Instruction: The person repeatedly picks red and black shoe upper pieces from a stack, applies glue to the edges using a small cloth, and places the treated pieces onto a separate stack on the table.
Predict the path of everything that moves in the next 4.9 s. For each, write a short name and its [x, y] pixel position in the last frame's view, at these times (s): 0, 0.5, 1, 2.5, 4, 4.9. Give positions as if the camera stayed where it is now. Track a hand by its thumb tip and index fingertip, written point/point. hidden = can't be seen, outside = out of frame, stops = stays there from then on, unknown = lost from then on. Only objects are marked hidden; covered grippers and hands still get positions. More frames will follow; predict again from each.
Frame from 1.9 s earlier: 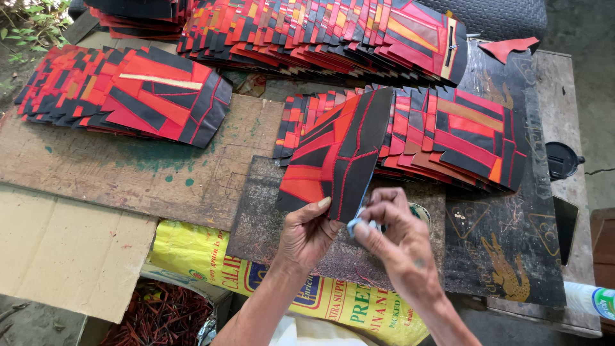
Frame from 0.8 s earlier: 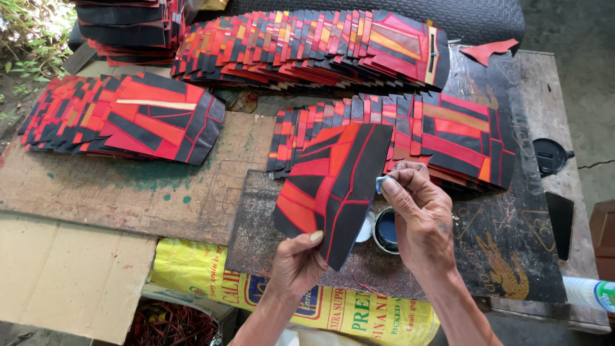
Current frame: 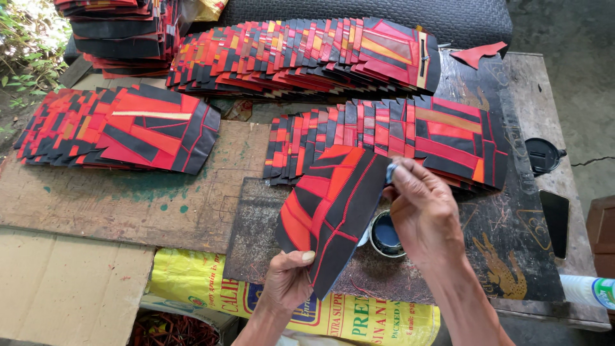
red and black patchwork leather piece: [332, 213] [332, 215] [328, 201] [167, 131] stops
red and black leather piece with tan stripe: [459, 140] [459, 140] [459, 140] [459, 140] [459, 140] [472, 75]
small blue glue cloth: [392, 171] [397, 164] [370, 199] [345, 217] [338, 241] [352, 246]
left hand: [306, 254]/[325, 228] [305, 255]/[326, 227] [303, 243]/[322, 236] [170, 162]/[164, 163] [411, 129]/[409, 126] [439, 48]/[429, 53]
right hand: [403, 175]/[394, 166] [409, 169]/[400, 158] [376, 196]/[372, 188] [350, 215]/[345, 213] [339, 246]/[339, 239] [356, 246]/[353, 240]

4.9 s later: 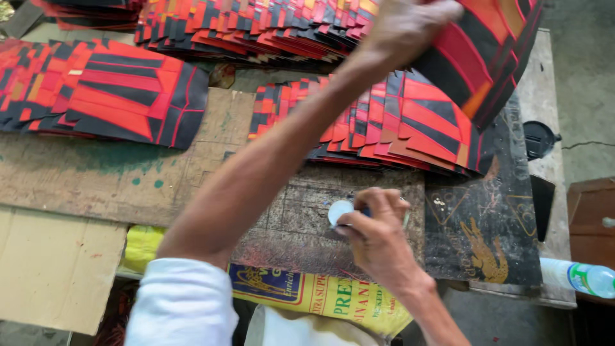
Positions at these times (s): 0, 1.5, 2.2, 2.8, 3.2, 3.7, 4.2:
red and black leather piece with tan stripe: [480, 48] [260, 124] [267, 129] [311, 152] [314, 152] [308, 141] [313, 151]
small blue glue cloth: [338, 228] hidden [353, 199] [358, 181] [359, 185] [340, 213] [353, 194]
left hand: [447, 15]/[435, 19] [258, 133]/[262, 129] [271, 171]/[283, 166] [299, 198]/[311, 195] [302, 194]/[314, 193] [300, 186]/[312, 184] [302, 193]/[313, 193]
right hand: [342, 228]/[340, 222] [363, 217]/[353, 211] [356, 204]/[361, 196] [367, 186]/[366, 181] [363, 193]/[362, 189] [338, 218]/[343, 213] [355, 199]/[357, 196]

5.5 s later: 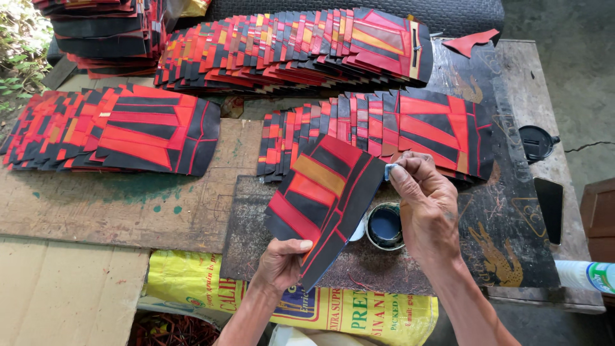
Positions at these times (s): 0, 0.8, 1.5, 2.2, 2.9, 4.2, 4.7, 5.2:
red and black leather piece with tan stripe: [323, 202] [326, 202] [321, 179] [140, 105] [166, 131] stops
red leather piece with black wedges: [443, 132] [443, 132] [443, 132] [443, 132] [443, 132] [445, 135] [358, 78] [213, 234]
small blue glue cloth: [390, 171] [390, 171] [360, 208] [375, 223] [373, 226] [396, 239] [395, 242] [383, 229]
left hand: [306, 242]/[315, 236] [305, 243]/[318, 231] [310, 218]/[312, 217] [171, 150]/[141, 131] [171, 158]/[162, 156] [408, 142]/[403, 136] [277, 89]/[273, 65] [150, 247]/[161, 233]
right hand: [398, 173]/[395, 171] [401, 174]/[393, 164] [365, 210]/[363, 207] [376, 227]/[383, 219] [373, 232]/[380, 224] [397, 243]/[401, 239] [397, 247]/[399, 242] [385, 236]/[390, 228]

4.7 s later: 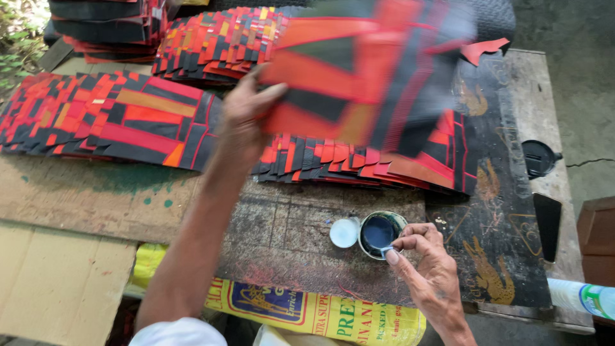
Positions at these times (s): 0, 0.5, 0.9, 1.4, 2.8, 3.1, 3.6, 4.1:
red leather piece with black wedges: [360, 82] [203, 230] [209, 236] [193, 217] [308, 212] [307, 210] [309, 202] [313, 197]
small blue glue cloth: [387, 251] [377, 237] [372, 232] [375, 224] [380, 180] [372, 191] [361, 200] [359, 199]
left hand: [276, 88]/[275, 61] [139, 239]/[151, 224] [201, 258]/[194, 240] [201, 257]/[197, 243] [282, 249]/[294, 221] [283, 244]/[295, 219] [287, 239]/[299, 216] [293, 231]/[303, 210]
right hand: [389, 256]/[392, 251] [377, 244]/[383, 236] [373, 239]/[380, 230] [375, 229]/[380, 222] [391, 182]/[381, 172] [383, 191]/[376, 181] [370, 200]/[363, 190] [365, 205]/[363, 200]

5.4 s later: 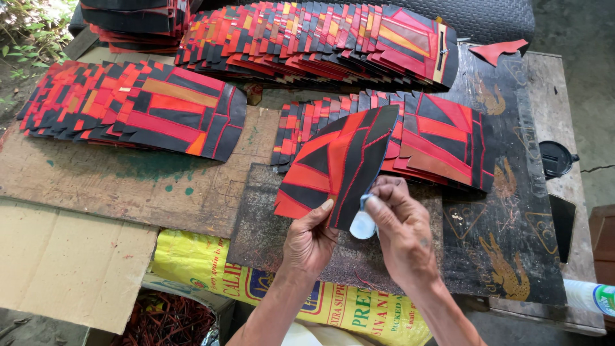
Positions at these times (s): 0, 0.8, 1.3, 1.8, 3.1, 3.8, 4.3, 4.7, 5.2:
red leather piece with black wedges: [336, 165] [328, 160] [334, 174] [295, 187] [192, 113] stops
fanned stack of red and black leather pieces: [404, 136] [404, 136] [404, 136] [404, 136] [404, 136] [377, 131] [390, 118] [385, 120] [401, 114]
small blue glue cloth: [366, 200] [357, 222] [377, 195] [448, 177] [488, 214] [470, 141] [478, 130] [472, 126] [494, 121]
left hand: [322, 201]/[328, 197] [318, 194]/[323, 190] [319, 210]/[326, 198] [268, 233]/[271, 208] [187, 157]/[170, 151] [288, 122]/[295, 123] [300, 101]/[321, 103] [331, 118]/[351, 118] [366, 112]/[387, 117]
right hand: [371, 205]/[368, 201] [356, 229]/[360, 227] [381, 197]/[380, 196] [459, 178]/[456, 170] [501, 216]/[498, 209] [480, 142]/[472, 139] [491, 132]/[478, 132] [486, 126]/[475, 127] [508, 121]/[494, 120]

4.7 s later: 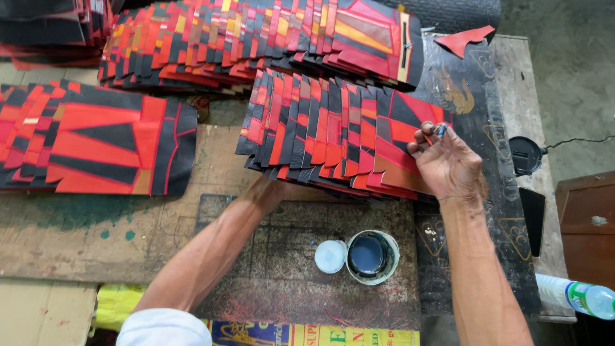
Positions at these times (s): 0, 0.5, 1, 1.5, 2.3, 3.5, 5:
red and black leather piece with thin orange stripe: hidden hidden hidden hidden [275, 75] [226, 236] [237, 225]
fanned stack of red and black leather pieces: [346, 135] [365, 125] [397, 132] [395, 142] [392, 146] [392, 157] [392, 157]
small blue glue cloth: [440, 130] [462, 125] [489, 127] [480, 131] [480, 135] hidden [339, 236]
left hand: [291, 127]/[314, 125] [329, 118]/[352, 121] [358, 139]/[378, 140] [303, 118]/[321, 122] [255, 61]/[259, 72] [200, 275]/[199, 258] [252, 257]/[259, 241]
right hand: [454, 130]/[443, 130] [476, 125]/[462, 124] [502, 128]/[488, 127] [491, 133]/[480, 130] [493, 136]/[482, 132] [355, 248]/[344, 247] [346, 244]/[343, 235]

